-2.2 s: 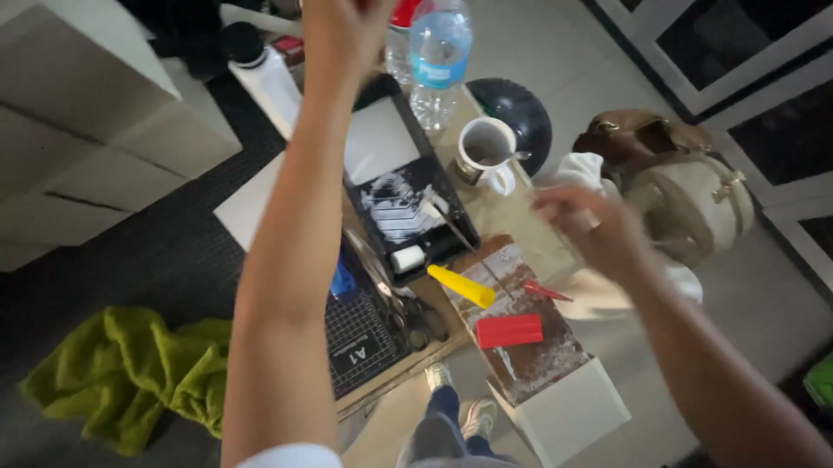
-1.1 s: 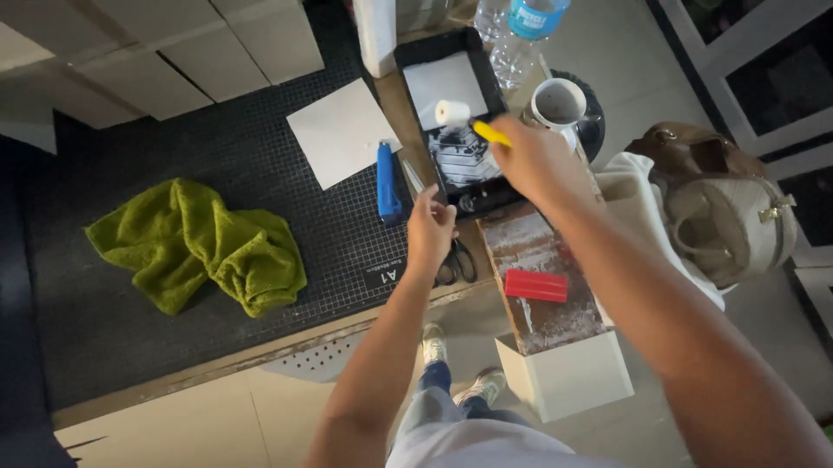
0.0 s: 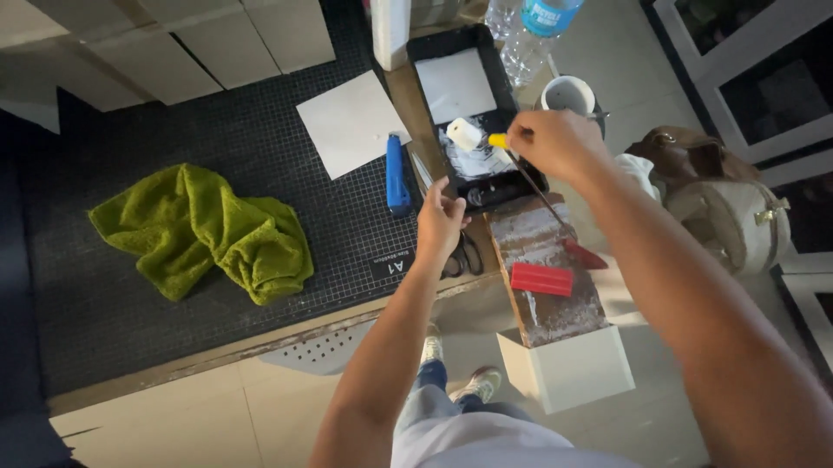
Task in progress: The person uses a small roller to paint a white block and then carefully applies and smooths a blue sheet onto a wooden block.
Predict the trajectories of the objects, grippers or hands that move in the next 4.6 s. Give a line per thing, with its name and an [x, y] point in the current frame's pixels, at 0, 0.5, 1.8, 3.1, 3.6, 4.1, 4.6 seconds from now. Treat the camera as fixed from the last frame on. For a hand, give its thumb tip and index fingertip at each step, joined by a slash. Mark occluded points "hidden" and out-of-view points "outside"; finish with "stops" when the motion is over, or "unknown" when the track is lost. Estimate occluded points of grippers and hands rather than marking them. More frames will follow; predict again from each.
small paint roller with yellow handle: [492, 139] [494, 162] [489, 154] [527, 180] [670, 423] [670, 438] [640, 401]
left hand: [457, 200]/[445, 183] [459, 204]/[444, 185] [456, 206]/[443, 189] [466, 267]/[445, 237] [549, 406]/[509, 333] stops
right hand: [511, 145]/[510, 146] [512, 180]/[519, 171] [501, 158]/[500, 157] [549, 203]/[544, 181] [698, 461]/[687, 427] [687, 463]/[678, 436] [655, 432]/[651, 407]

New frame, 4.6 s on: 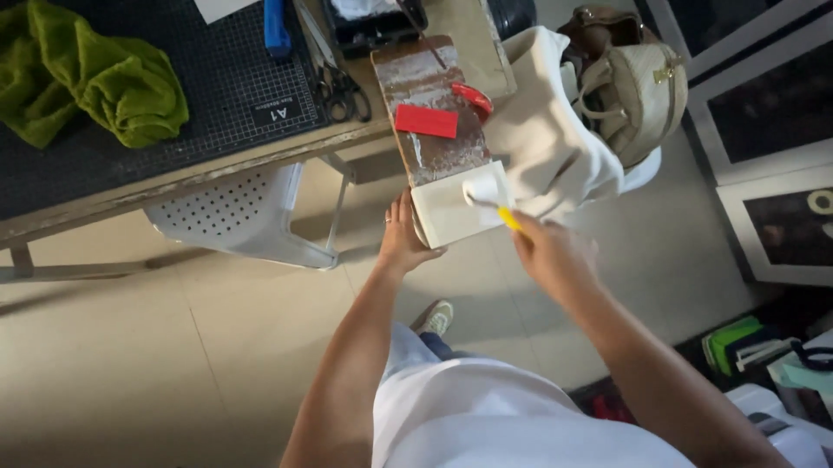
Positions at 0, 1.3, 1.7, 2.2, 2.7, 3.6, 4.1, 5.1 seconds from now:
small paint roller with yellow handle: [502, 213] [459, 261] [460, 262] [453, 237] [529, 218] [496, 218] [556, 207] [545, 185]
right hand: [515, 240]/[513, 219] [473, 280]/[467, 262] [474, 282]/[468, 260] [465, 259]/[459, 238] [565, 227]/[547, 213] [530, 218]/[509, 215] [599, 207]/[568, 198] [575, 196]/[554, 184]

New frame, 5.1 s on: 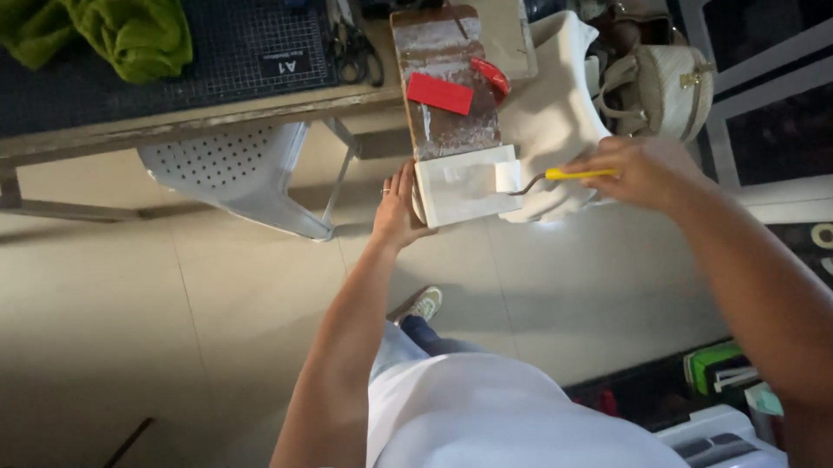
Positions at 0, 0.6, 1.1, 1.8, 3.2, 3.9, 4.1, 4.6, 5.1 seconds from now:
small paint roller with yellow handle: [549, 174] [468, 166] [488, 158] [524, 149] [541, 154] [535, 214] [529, 198] [533, 247] [509, 248]
right hand: [579, 189]/[559, 174] [507, 173]/[490, 164] [518, 165]/[500, 155] [565, 153]/[543, 140] [575, 166]/[561, 149] [544, 241]/[548, 219] [537, 229]/[541, 207] [545, 272]/[547, 252] [517, 274]/[519, 253]

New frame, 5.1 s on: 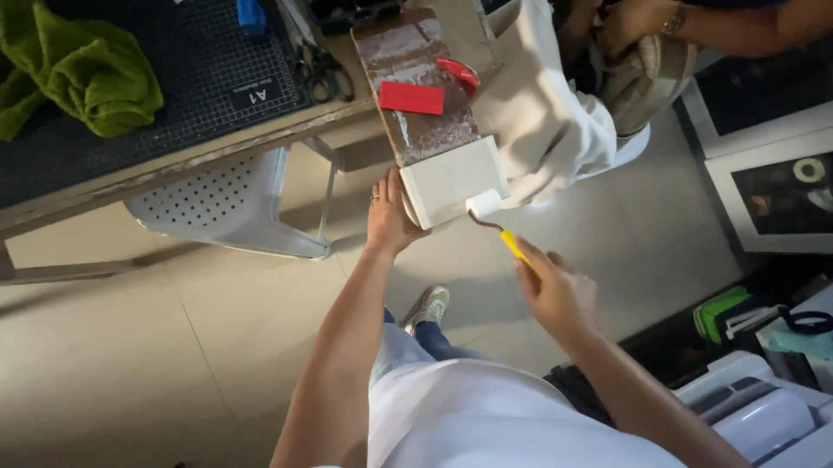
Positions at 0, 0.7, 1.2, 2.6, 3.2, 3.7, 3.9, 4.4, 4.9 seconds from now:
small paint roller with yellow handle: [505, 235] [467, 207] [458, 246] [441, 174] [460, 153] [548, 128] [478, 178] [471, 209] [474, 219]
right hand: [517, 259]/[515, 239] [480, 244]/[477, 219] [467, 272]/[468, 251] [464, 203]/[455, 180] [496, 147]/[475, 139] [585, 130]/[560, 118] [521, 176]/[501, 166] [512, 209]/[493, 199] [512, 220]/[492, 213]

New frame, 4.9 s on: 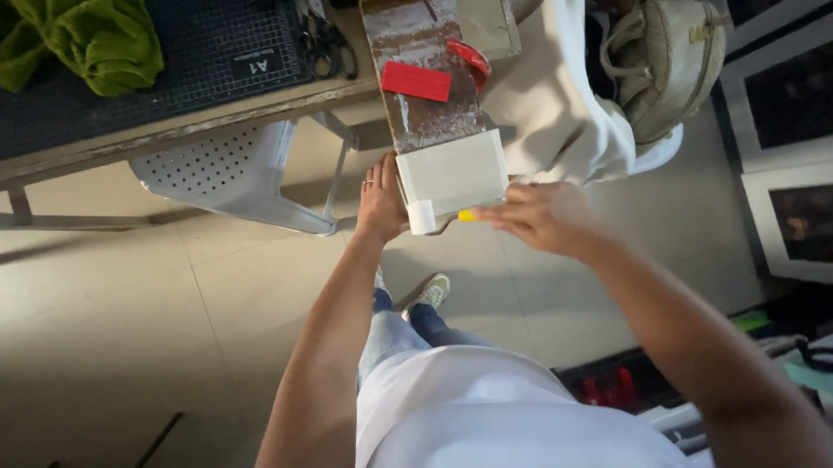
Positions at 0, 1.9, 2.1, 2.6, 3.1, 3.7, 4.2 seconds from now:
small paint roller with yellow handle: [462, 216] hidden hidden hidden hidden hidden outside
left hand: [417, 228]/[388, 155] outside outside outside outside outside outside
right hand: [501, 220]/[481, 211] outside [110, 0]/[149, 37] outside/[10, 167] [60, 189]/[95, 194] [3, 262]/[35, 259] outside

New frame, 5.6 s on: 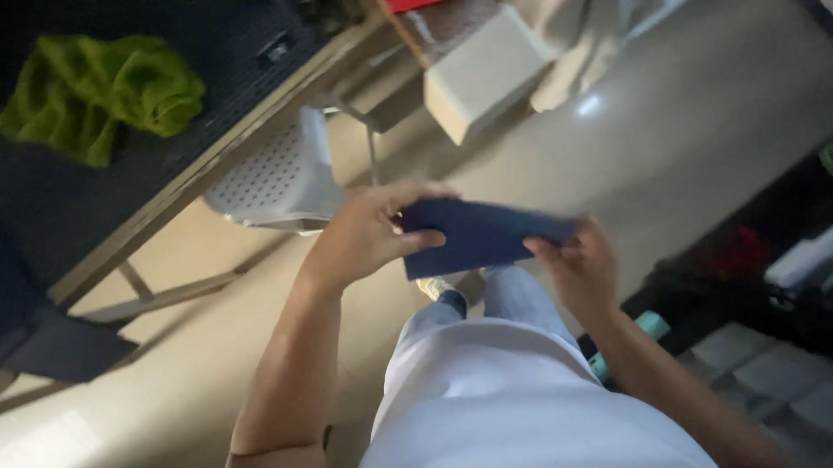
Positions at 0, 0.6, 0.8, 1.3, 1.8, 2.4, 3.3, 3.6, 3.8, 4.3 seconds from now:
dark blue paper sheet: [482, 237] [685, 181] [702, 156] [719, 119] [773, 43] outside outside outside outside outside
left hand: [447, 241]/[453, 187] [645, 129]/[651, 142] [664, 110]/[661, 121] [688, 63]/[683, 79] [701, 10]/outside outside outside outside outside outside
right hand: [538, 243]/[560, 237] [732, 220]/[728, 233] [751, 196]/[747, 207] [751, 162]/[754, 166] outside outside outside outside outside outside

